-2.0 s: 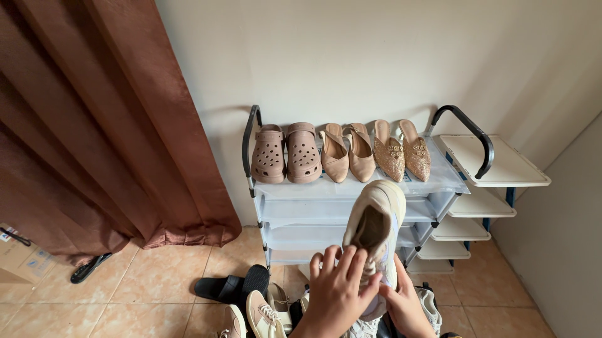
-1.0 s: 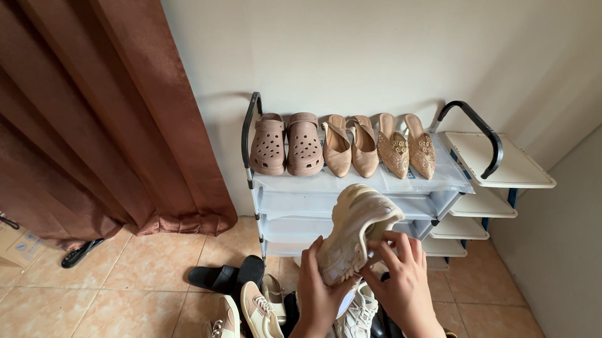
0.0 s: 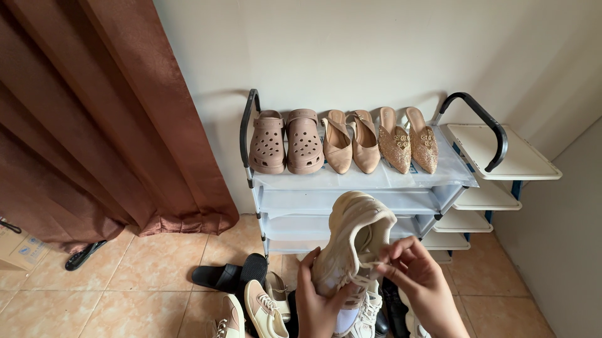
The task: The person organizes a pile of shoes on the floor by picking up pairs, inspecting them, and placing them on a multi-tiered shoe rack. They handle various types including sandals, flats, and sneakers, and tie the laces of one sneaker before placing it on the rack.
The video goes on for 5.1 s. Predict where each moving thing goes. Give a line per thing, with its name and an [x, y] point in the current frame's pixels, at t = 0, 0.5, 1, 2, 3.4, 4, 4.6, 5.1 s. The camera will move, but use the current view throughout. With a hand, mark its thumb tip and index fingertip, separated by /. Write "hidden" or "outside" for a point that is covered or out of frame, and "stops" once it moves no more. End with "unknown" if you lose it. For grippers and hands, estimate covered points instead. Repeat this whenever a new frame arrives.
cream and white lace-up sneaker: [352, 253] [355, 256] [357, 257] [343, 262] [357, 180] [361, 263] [369, 275] [370, 269]
left hand: [354, 282]/[319, 249] [355, 284]/[318, 249] [361, 291]/[320, 252] [347, 287]/[313, 257] [361, 189]/[339, 178] [351, 257]/[342, 253] [324, 253]/[316, 243] [338, 279]/[340, 267]
right hand: [384, 268]/[394, 259] [388, 270]/[390, 249] [408, 261]/[402, 258] [391, 271]/[392, 250] [363, 190]/[367, 174] [370, 276]/[374, 251] [382, 287]/[383, 258] [386, 289]/[387, 255]

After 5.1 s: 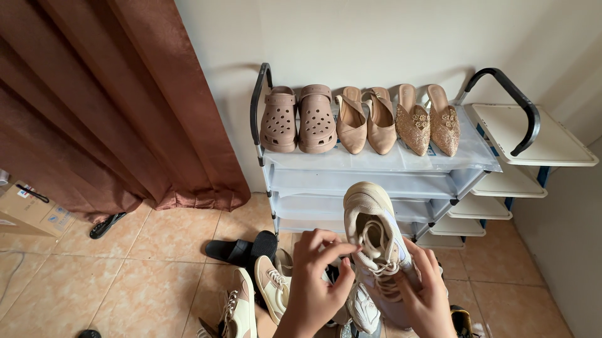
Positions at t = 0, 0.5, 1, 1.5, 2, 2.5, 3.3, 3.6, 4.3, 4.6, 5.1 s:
cream and white lace-up sneaker: [383, 253] [378, 254] [379, 260] [376, 265] [376, 268] [377, 267] [367, 259] [365, 259] [370, 271] [370, 271] [374, 275]
left hand: [349, 261]/[351, 250] [364, 258]/[352, 249] [379, 277]/[371, 268] [381, 275]/[376, 268] [367, 263]/[363, 258] [380, 274]/[368, 269] [362, 234]/[367, 236] [361, 235]/[364, 235] [369, 245]/[367, 241] [365, 245]/[366, 242] [372, 253]/[366, 250]
right hand: [398, 274]/[402, 240] [396, 280]/[395, 238] [391, 279]/[395, 249] [390, 284]/[391, 251] [392, 285]/[394, 250] [391, 285]/[393, 250] [379, 257]/[380, 238] [382, 247]/[388, 233] [382, 249]/[382, 239] [381, 252]/[385, 243] [382, 245]/[385, 239]

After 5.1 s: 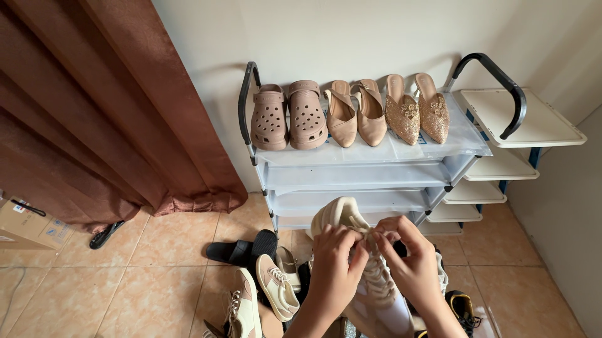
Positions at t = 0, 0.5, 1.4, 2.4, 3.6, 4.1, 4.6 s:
cream and white lace-up sneaker: [369, 268] [364, 272] [363, 274] [364, 280] [369, 283] [366, 278] [362, 277]
left hand: [366, 245]/[360, 243] [358, 243]/[358, 248] [360, 246]/[358, 244] [383, 262]/[373, 268] [385, 286]/[383, 277] [383, 281]/[376, 275] [374, 265]/[364, 263]
right hand: [376, 237]/[379, 231] [374, 241]/[372, 237] [374, 259]/[375, 247] [395, 258]/[378, 252] [398, 280]/[393, 279] [393, 272]/[388, 263] [386, 261]/[373, 251]

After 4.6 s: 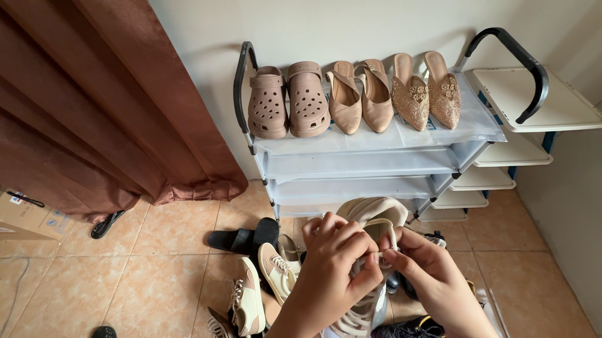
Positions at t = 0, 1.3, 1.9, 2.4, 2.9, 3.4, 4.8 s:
left hand: [378, 262]/[368, 259] [379, 270]/[370, 267] [378, 272]/[370, 268] [380, 265]/[372, 261] [379, 249]/[370, 243] [379, 253]/[374, 247] [371, 231]/[364, 229]
right hand: [390, 255]/[377, 245] [391, 253]/[385, 250] [394, 260]/[388, 251] [390, 258]/[388, 252] [390, 249]/[393, 240] [398, 244]/[388, 239] [394, 241]/[398, 228]

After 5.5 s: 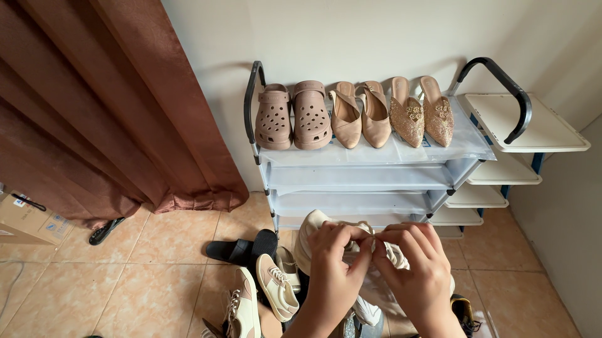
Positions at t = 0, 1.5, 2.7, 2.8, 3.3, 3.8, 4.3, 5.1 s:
cream and white lace-up sneaker: [367, 265] [366, 276] [364, 264] [365, 266] [361, 266] [384, 274] [365, 277] [368, 279]
left hand: [370, 243]/[366, 239] [381, 264]/[377, 259] [375, 257]/[371, 247] [374, 259]/[371, 249] [372, 264]/[375, 255] [370, 269]/[370, 262] [368, 260]/[365, 257] [371, 270]/[369, 262]
right hand: [378, 247]/[382, 234] [393, 268]/[395, 261] [384, 260]/[386, 251] [381, 261]/[384, 252] [384, 263]/[386, 248] [383, 263]/[383, 255] [394, 257]/[398, 240] [379, 261]/[381, 248]

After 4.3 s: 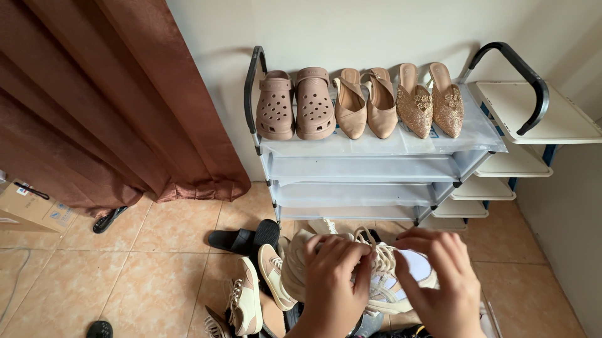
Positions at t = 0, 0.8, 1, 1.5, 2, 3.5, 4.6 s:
left hand: [370, 256]/[367, 253] [373, 267]/[371, 259] [374, 268]/[370, 260] [377, 275]/[372, 263] [377, 271]/[373, 256] [370, 276]/[365, 274] [367, 273]/[361, 271]
right hand: [397, 254]/[402, 238] [382, 259]/[384, 246] [383, 258]/[389, 246] [382, 268]/[385, 254] [386, 270]/[390, 256] [386, 276]/[382, 256] [377, 271]/[381, 255]

